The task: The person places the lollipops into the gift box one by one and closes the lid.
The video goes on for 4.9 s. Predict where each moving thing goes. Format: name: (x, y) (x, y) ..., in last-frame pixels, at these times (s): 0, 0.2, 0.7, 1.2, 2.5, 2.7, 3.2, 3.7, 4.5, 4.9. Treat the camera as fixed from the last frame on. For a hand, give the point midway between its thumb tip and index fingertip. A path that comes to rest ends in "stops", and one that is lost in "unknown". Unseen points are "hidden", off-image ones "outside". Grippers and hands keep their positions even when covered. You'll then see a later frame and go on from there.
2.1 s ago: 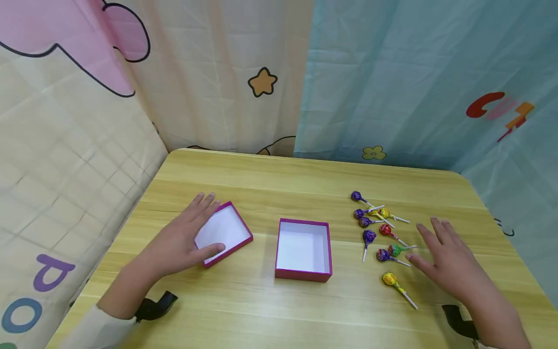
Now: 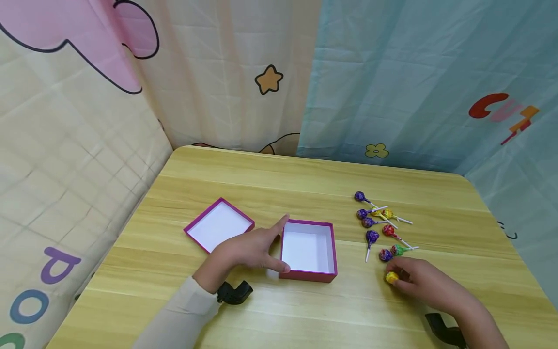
yellow lollipop: (392, 278) (391, 276) (380, 260) (365, 250) (318, 234) (308, 236) (295, 247) (289, 261) (289, 266) (289, 267)
right hand: (387, 281) (384, 279) (376, 264) (364, 254) (315, 238) (306, 240) (293, 250) (289, 263) (288, 268) (303, 250)

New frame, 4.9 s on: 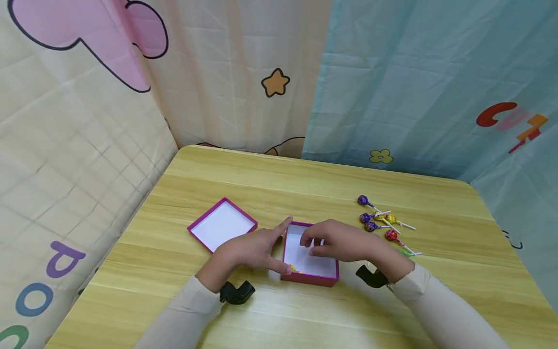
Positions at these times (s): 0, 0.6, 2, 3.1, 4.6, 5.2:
purple lollipop: (390, 259) (390, 259) (387, 259) (376, 250) (309, 244) (301, 258)
right hand: (305, 252) (361, 239) (383, 262) (372, 254) (303, 248) (296, 261)

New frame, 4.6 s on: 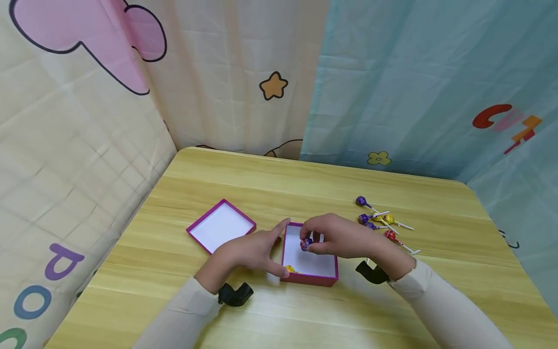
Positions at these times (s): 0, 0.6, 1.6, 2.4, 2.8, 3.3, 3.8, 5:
purple lollipop: (307, 244) (299, 258) (298, 267) (300, 268) stops
right hand: (302, 249) (295, 262) (294, 267) (297, 268) (297, 264) (304, 252) (327, 244) (387, 246)

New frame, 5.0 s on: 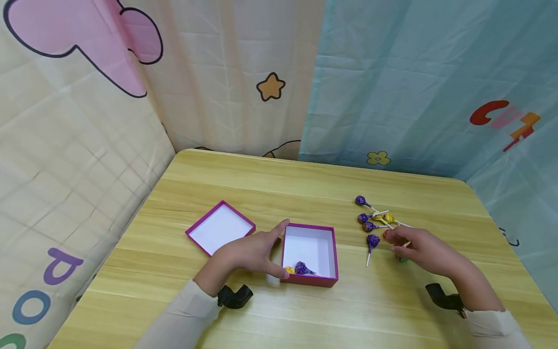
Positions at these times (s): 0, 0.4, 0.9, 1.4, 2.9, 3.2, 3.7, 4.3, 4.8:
green lollipop: (403, 259) (403, 259) (401, 256) (400, 255) (376, 252) (369, 250) (353, 245) (330, 240) (317, 238)
right hand: (387, 246) (395, 251) (398, 257) (398, 257) (373, 253) (367, 252) (351, 249) (328, 246) (314, 243)

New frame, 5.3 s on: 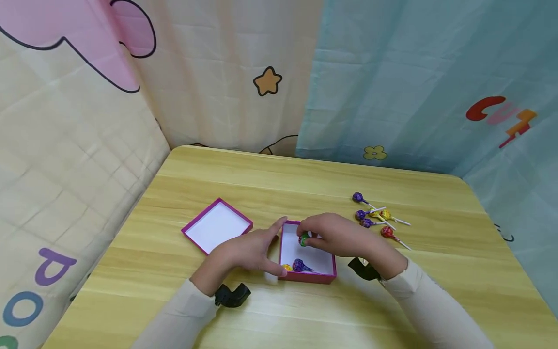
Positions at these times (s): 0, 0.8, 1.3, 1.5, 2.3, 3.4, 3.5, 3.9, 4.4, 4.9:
green lollipop: (304, 238) (293, 250) (290, 252) stops
right hand: (299, 244) (288, 253) (286, 255) (287, 256) (286, 256) (317, 232) (325, 230) (346, 226) (367, 230) (372, 237)

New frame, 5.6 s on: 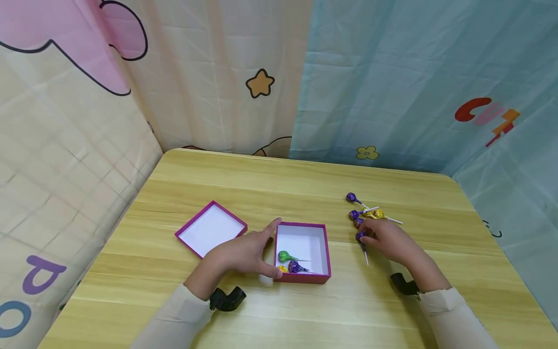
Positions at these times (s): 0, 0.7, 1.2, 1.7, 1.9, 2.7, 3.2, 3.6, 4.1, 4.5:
purple lollipop: (360, 238) (356, 237) (348, 233) (331, 232) (321, 233) (295, 245) (293, 249) stops
right hand: (359, 238) (355, 238) (348, 234) (330, 233) (319, 234) (293, 248) (290, 250) (287, 253) (287, 254) (296, 242)

